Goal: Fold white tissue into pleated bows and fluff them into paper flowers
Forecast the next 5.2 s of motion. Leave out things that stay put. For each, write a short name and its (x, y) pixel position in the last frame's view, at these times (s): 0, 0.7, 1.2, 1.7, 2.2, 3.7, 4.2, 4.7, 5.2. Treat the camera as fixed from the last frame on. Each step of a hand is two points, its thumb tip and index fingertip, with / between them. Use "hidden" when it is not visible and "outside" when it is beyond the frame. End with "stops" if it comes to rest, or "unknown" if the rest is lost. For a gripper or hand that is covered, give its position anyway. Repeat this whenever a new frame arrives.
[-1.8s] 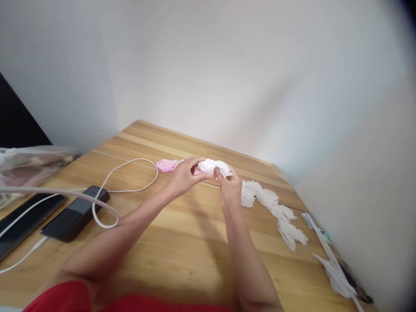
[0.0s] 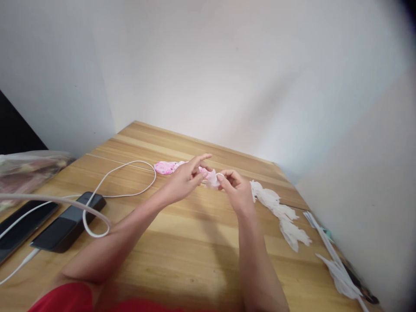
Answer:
white tissue paper flower: (212, 179) (219, 179) (223, 178) (219, 168) (229, 182) (236, 178) (231, 182) (211, 186) (210, 219)
left hand: (209, 174)/(212, 157) (210, 181)/(206, 186) (214, 181)/(204, 192) (212, 174)/(206, 186) (218, 186)/(208, 199) (219, 182)/(220, 183) (221, 189)/(217, 197) (204, 197)/(202, 202) (201, 228)/(202, 229)
right hand: (217, 176)/(218, 178) (225, 173)/(225, 175) (230, 170)/(230, 175) (212, 190)/(206, 174) (212, 183)/(210, 180) (239, 170)/(227, 176) (236, 173)/(224, 178) (204, 205)/(202, 192) (203, 226)/(201, 218)

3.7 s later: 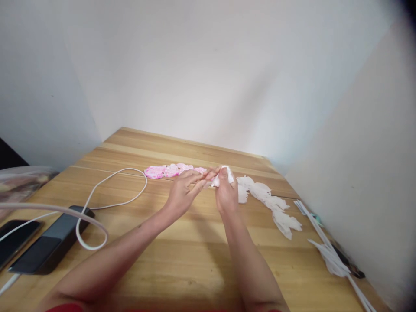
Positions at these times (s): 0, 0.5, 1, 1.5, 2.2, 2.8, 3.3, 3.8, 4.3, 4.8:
white tissue paper flower: (223, 175) (218, 179) (200, 185) (201, 218) (194, 226) (193, 225) (194, 229) (195, 219) (194, 212) (196, 215)
left hand: (207, 180)/(209, 181) (210, 187)/(207, 196) (194, 197)/(192, 203) (192, 228)/(194, 230) (185, 223)/(188, 225) (188, 227)/(193, 216) (184, 228)/(192, 226) (188, 227)/(190, 224) (188, 226)/(190, 227) (182, 220)/(182, 222)
right hand: (224, 167)/(214, 174) (222, 170)/(211, 176) (194, 205)/(192, 192) (195, 225)/(192, 219) (192, 226)/(188, 220) (198, 224)/(191, 216) (196, 227)/(191, 225) (193, 223)/(191, 217) (194, 220)/(191, 222) (192, 223)/(191, 217)

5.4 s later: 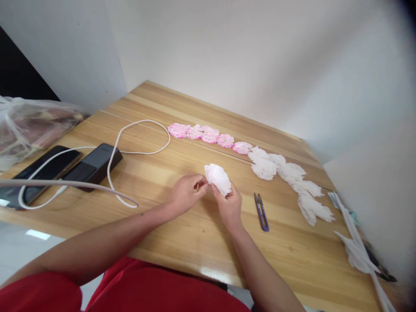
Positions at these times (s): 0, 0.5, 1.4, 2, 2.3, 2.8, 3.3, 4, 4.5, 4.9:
white tissue paper flower: (218, 179) (221, 176) (211, 186) (208, 173) (208, 172) (210, 183) (212, 184) (216, 182) (207, 185) (211, 188)
left hand: (205, 185)/(204, 189) (210, 187)/(207, 189) (206, 184)/(207, 186) (206, 183)/(200, 191) (204, 185)/(200, 189) (201, 187)/(202, 188) (200, 189)/(200, 187) (211, 187)/(212, 179) (210, 185)/(212, 180) (209, 188)/(211, 189)
right hand: (211, 185)/(215, 182) (217, 183)/(215, 178) (215, 189)/(214, 177) (212, 185)/(208, 184) (213, 185)/(210, 187) (207, 191)/(211, 177) (199, 198)/(210, 176) (217, 188)/(213, 186) (209, 196)/(223, 171) (215, 191)/(213, 188)

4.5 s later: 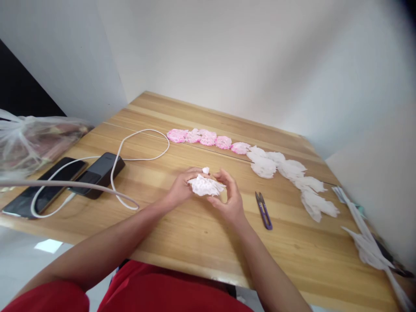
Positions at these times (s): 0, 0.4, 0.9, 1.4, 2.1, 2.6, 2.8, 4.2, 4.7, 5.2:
white tissue paper flower: (206, 185) (211, 188) (210, 184) (212, 177) (212, 174) (211, 173) (209, 174) (195, 123) (184, 118) (209, 134)
left hand: (208, 185)/(211, 181) (208, 188)/(210, 190) (209, 190)/(209, 180) (208, 185)/(206, 187) (205, 183)/(204, 188) (206, 182)/(203, 186) (206, 183)/(203, 187) (197, 134)/(195, 142) (189, 130)/(186, 137) (209, 146)/(205, 154)
right hand: (208, 196)/(220, 171) (214, 191)/(212, 188) (213, 188)/(212, 188) (211, 183)/(210, 182) (209, 178)/(209, 191) (210, 180)/(208, 188) (210, 181)/(207, 189) (181, 176)/(185, 159) unknown

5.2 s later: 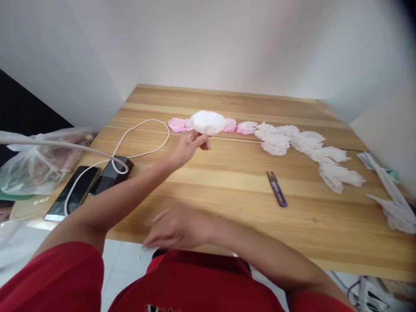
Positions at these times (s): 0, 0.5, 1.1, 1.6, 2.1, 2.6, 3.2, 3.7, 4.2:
white tissue paper flower: (208, 122) (219, 173) (226, 172) (227, 169) (230, 166) (224, 159) (229, 163) stops
left hand: (210, 135)/(208, 143) (223, 175)/(219, 174) (220, 174)/(221, 181) (222, 174)/(222, 180) (222, 174)/(222, 180) (220, 171)/(219, 178) stops

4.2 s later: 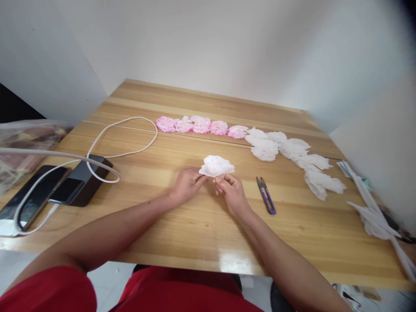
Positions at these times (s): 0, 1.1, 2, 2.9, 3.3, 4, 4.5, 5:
white tissue paper flower: (216, 166) (213, 169) (212, 164) (213, 171) (212, 174) (211, 175) (212, 180) (207, 171)
right hand: (216, 178)/(215, 184) (216, 180)/(216, 187) (211, 182)/(211, 173) (216, 182)/(218, 179) (214, 183)/(215, 181) (213, 182)/(214, 179) (213, 185)/(210, 176) (213, 180)/(217, 160)

